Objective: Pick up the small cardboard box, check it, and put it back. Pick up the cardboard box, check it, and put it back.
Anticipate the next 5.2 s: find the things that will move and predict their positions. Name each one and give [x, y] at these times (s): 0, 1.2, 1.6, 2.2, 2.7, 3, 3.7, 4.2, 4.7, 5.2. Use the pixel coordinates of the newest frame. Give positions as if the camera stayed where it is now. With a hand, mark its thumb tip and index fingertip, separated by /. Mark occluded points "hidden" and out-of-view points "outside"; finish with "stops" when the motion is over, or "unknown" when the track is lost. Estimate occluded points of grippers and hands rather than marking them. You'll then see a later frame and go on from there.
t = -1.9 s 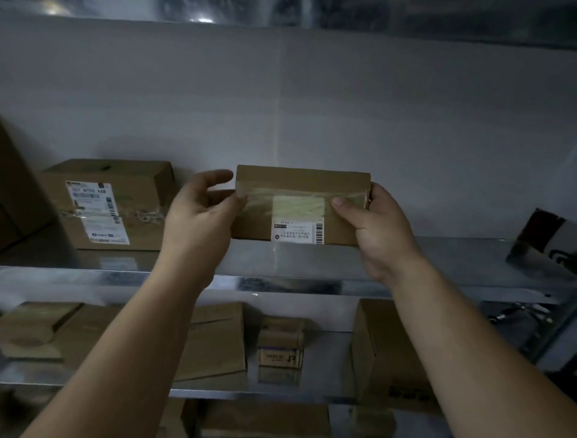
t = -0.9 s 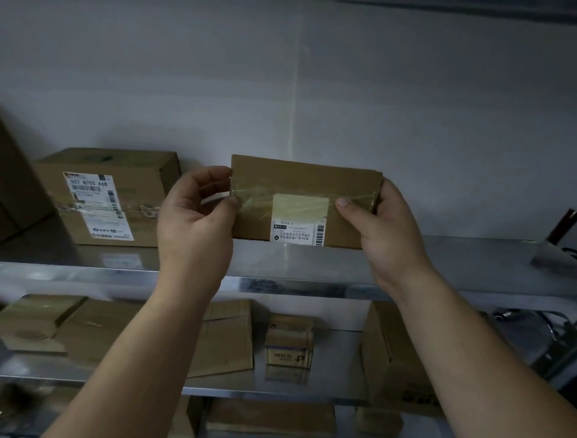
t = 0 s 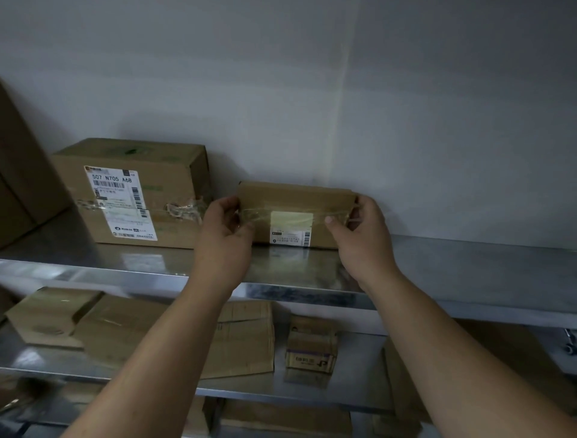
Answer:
cardboard box with fragile markings: [473, 366] [473, 366] [473, 366] [473, 366] outside [574, 394] outside outside outside outside
left hand: [248, 223]/[237, 196] [310, 242]/[290, 219] [431, 338]/[423, 320] [455, 352]/[440, 339] [451, 353]/[441, 337] [450, 356]/[439, 339] [451, 352]/[438, 332] [454, 359]/[423, 331] [439, 362]/[406, 332] [402, 361]/[389, 357]
right hand: [328, 214]/[342, 196] [376, 249]/[384, 239] [451, 329]/[450, 331] [506, 364]/[512, 354] [503, 370]/[506, 359] [503, 371]/[504, 361] [508, 379]/[516, 364] [542, 390]/[558, 365] [551, 398]/[574, 366] outside

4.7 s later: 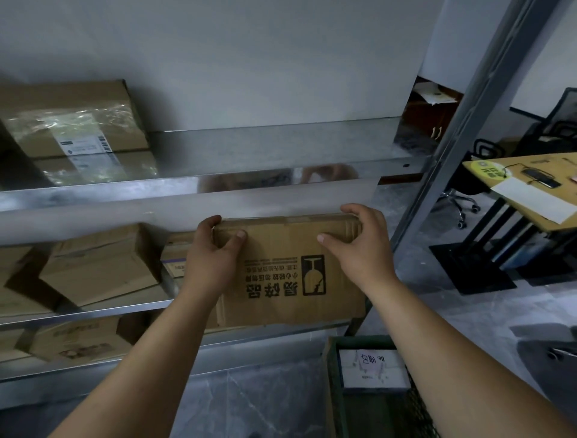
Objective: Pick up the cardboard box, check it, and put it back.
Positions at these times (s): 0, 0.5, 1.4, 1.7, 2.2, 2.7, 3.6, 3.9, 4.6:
cardboard box with fragile markings: [288, 271] [281, 274] [287, 277] [284, 273] [284, 271] [296, 251] [287, 283] [286, 260] [293, 250]
left hand: [238, 228]/[218, 212] [207, 235]/[206, 236] [216, 290]/[224, 282] [220, 304]/[228, 296] [224, 292]/[225, 279] [208, 240]/[222, 235] [260, 235]/[239, 245] [265, 218]/[239, 207] [285, 226]/[262, 206]
right hand: [321, 234]/[342, 207] [328, 226]/[338, 207] [290, 249]/[316, 212] [294, 247]/[313, 215] [306, 239]/[328, 208] [348, 233]/[359, 231] [339, 277]/[340, 271] [332, 261]/[317, 268] [354, 210]/[345, 215]

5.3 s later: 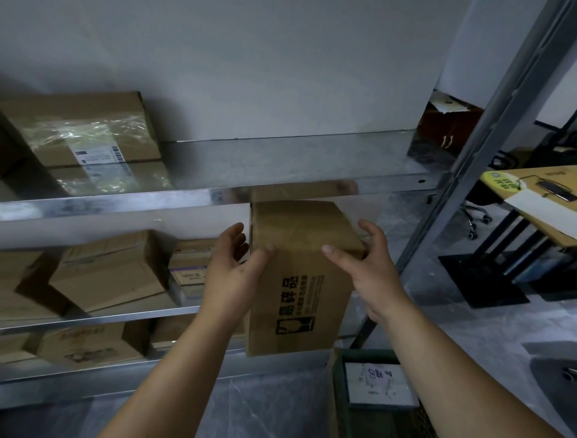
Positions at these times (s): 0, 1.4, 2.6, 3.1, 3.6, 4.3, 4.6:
cardboard box with fragile markings: [298, 275] [287, 289] [291, 276] [292, 272] [293, 267] [291, 256] [278, 260]
left hand: [267, 243]/[242, 220] [262, 261]/[269, 236] [217, 261]/[226, 274] [229, 282]/[229, 283] [227, 297]/[226, 285] [253, 273]/[236, 252] [301, 280]/[277, 243]
right hand: [323, 246]/[355, 217] [317, 262]/[349, 249] [354, 251]/[358, 264] [347, 270]/[352, 265] [348, 289]/[356, 271] [344, 283]/[342, 279] [338, 276]/[336, 271]

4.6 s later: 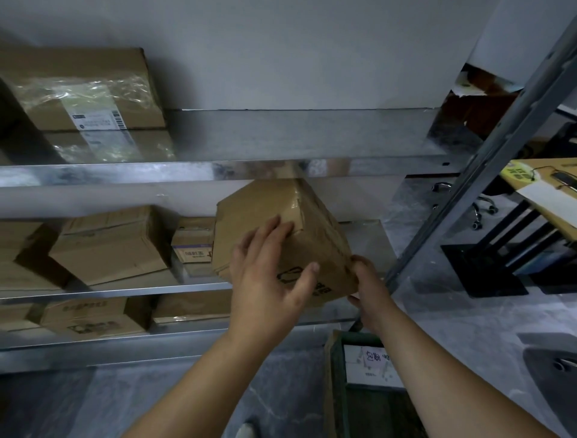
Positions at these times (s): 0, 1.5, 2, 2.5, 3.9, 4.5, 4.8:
cardboard box with fragile markings: [287, 242] [295, 240] [300, 248] [295, 244] [294, 257] [303, 246] [326, 250]
left hand: [313, 264]/[289, 223] [321, 267]/[307, 222] [260, 245]/[231, 247] [259, 250]/[222, 241] [281, 254]/[276, 206] [314, 255]/[330, 221] [257, 228]/[268, 229]
right hand: [348, 261]/[345, 256] [362, 253]/[368, 238] [358, 236]/[370, 226] [348, 228]/[359, 219] [353, 227]/[361, 237] [331, 232]/[355, 206] [359, 236]/[373, 218]

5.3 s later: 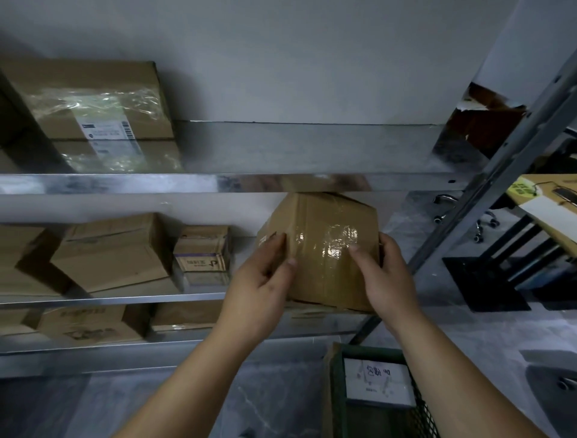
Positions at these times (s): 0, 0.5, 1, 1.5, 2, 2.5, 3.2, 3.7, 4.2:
cardboard box with fragile markings: [321, 252] [305, 261] [315, 276] [338, 316] [339, 314] [306, 282] [313, 280] [314, 259] [315, 248]
left hand: [288, 256]/[282, 231] [325, 290]/[323, 246] [296, 273]/[270, 220] [303, 356]/[325, 219] [306, 337]/[324, 221] [263, 290]/[244, 235] [248, 217]/[249, 229] [261, 230]/[254, 237] [262, 225]/[255, 231]
right hand: [352, 241]/[362, 230] [335, 247]/[357, 223] [331, 268]/[360, 219] [339, 353]/[323, 283] [335, 338]/[325, 277] [388, 242]/[390, 252] [393, 238]/[382, 254] [375, 239]/[382, 249] [372, 234]/[379, 241]

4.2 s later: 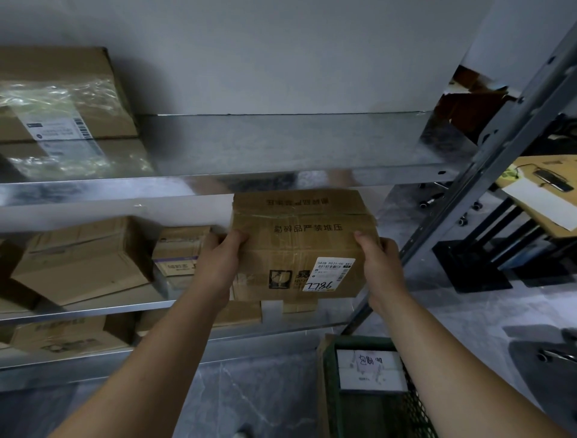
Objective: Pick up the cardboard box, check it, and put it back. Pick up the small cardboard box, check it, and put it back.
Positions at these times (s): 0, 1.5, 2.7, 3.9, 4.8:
cardboard box with fragile markings: [302, 246] [305, 246] [315, 246] stops
small cardboard box with purple tape: [180, 251] [180, 251] [168, 247] [136, 276] [130, 279]
left hand: [244, 228]/[237, 233] [255, 239]/[254, 242] [159, 248]/[156, 239] [147, 309]/[89, 237] [151, 318]/[104, 255]
right hand: [360, 230]/[367, 237] [354, 235]/[364, 239] [181, 238]/[193, 237] [187, 266]/[196, 241] [103, 328]/[192, 232]

